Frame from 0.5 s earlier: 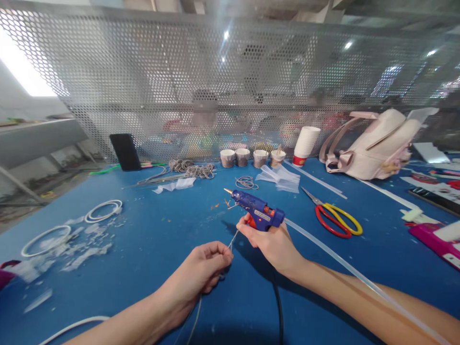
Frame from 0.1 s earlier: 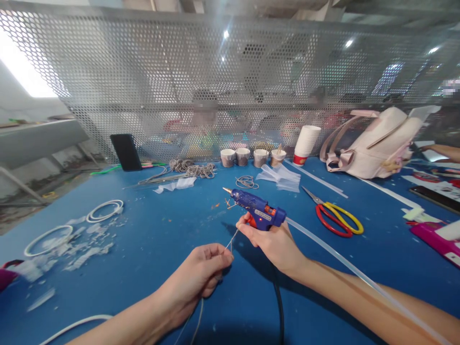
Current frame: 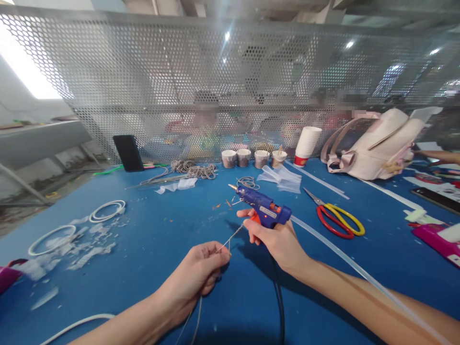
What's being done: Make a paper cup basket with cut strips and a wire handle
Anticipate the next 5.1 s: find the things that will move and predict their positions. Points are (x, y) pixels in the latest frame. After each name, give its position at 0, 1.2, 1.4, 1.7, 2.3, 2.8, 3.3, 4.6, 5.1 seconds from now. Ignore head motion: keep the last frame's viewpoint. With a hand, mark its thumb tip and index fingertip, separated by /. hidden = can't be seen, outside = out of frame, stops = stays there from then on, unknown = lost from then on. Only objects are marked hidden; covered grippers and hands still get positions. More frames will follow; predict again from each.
blue hot glue gun: (263, 205) (252, 235) (252, 235) (251, 235) (249, 235) (248, 235) (248, 236) (245, 234) (245, 231)
thin silver wire: (225, 244) (201, 234) (202, 235) (202, 235) (202, 234) stops
left hand: (235, 250)/(226, 258) (216, 233)/(209, 243) (216, 233)/(209, 243) (216, 232)/(210, 242) (215, 232)/(207, 244) (215, 232)/(208, 243) (214, 231)/(206, 242) (213, 238)/(204, 243) (214, 240)/(206, 244)
right hand: (245, 217)/(243, 219) (241, 245)/(253, 263) (241, 246)/(257, 264) (242, 247)/(259, 265) (240, 249)/(255, 266) (238, 247)/(256, 259) (241, 246)/(251, 257) (240, 245)/(258, 256) (239, 243)/(258, 255)

